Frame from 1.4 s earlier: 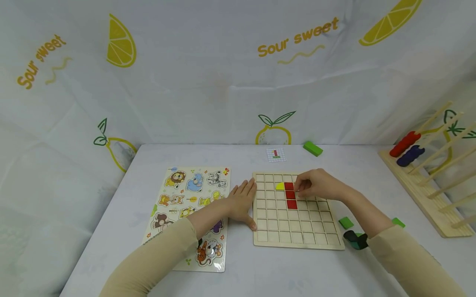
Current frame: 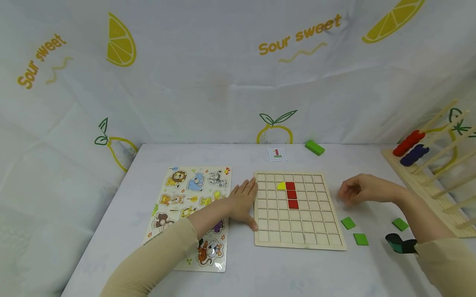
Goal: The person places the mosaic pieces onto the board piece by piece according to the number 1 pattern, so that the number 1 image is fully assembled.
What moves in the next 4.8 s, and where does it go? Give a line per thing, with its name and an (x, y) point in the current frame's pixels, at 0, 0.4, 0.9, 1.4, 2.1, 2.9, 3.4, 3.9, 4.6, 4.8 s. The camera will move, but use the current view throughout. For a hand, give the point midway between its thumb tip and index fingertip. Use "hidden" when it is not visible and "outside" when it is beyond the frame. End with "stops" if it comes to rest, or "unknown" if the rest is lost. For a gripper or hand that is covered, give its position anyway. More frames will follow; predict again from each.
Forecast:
green square mosaic tile: (348, 223) (348, 223) (348, 223) (346, 221) (345, 214) (337, 202) (322, 201) (305, 202) (286, 210) (285, 212)
right hand: (350, 204) (355, 217) (354, 225) (355, 224) (353, 218) (342, 203) (326, 202) (311, 202) (292, 210) (290, 211)

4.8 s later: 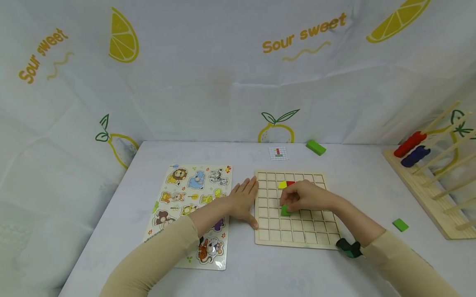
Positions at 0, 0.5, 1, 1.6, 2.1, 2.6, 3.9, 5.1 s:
right hand: (291, 210) (290, 212) (290, 213) (290, 213) (292, 206) (318, 197) (364, 234) (365, 236)

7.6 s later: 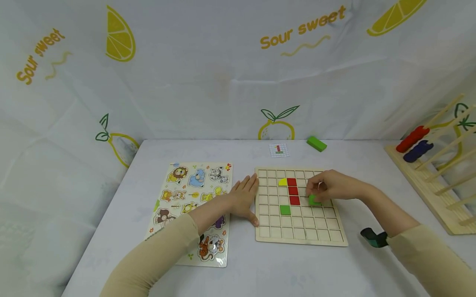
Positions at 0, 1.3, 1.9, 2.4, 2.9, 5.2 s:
green square mosaic tile: (314, 200) (297, 210) stops
right hand: (318, 200) (302, 208) (302, 209) (303, 209) (302, 209) (379, 193)

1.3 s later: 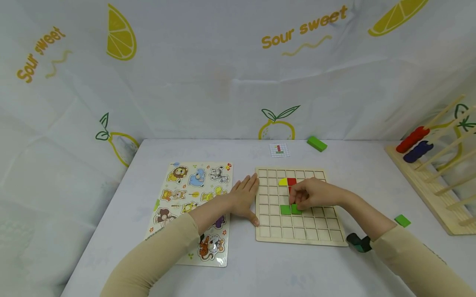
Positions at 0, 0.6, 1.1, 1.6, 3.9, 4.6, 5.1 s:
right hand: (302, 208) (303, 209) (303, 209) (303, 209) (380, 193) (410, 211) (413, 221)

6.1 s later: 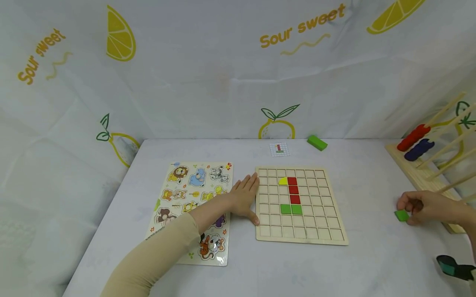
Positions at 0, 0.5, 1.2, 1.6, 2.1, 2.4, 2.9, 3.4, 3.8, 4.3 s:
green square mosaic tile: (402, 215) (400, 211) (381, 202) (360, 196) (335, 193) (322, 194) (311, 203) (309, 207) stops
right hand: (411, 218) (408, 211) (384, 201) (367, 197) (339, 194) (328, 195) (316, 202) (314, 207) stops

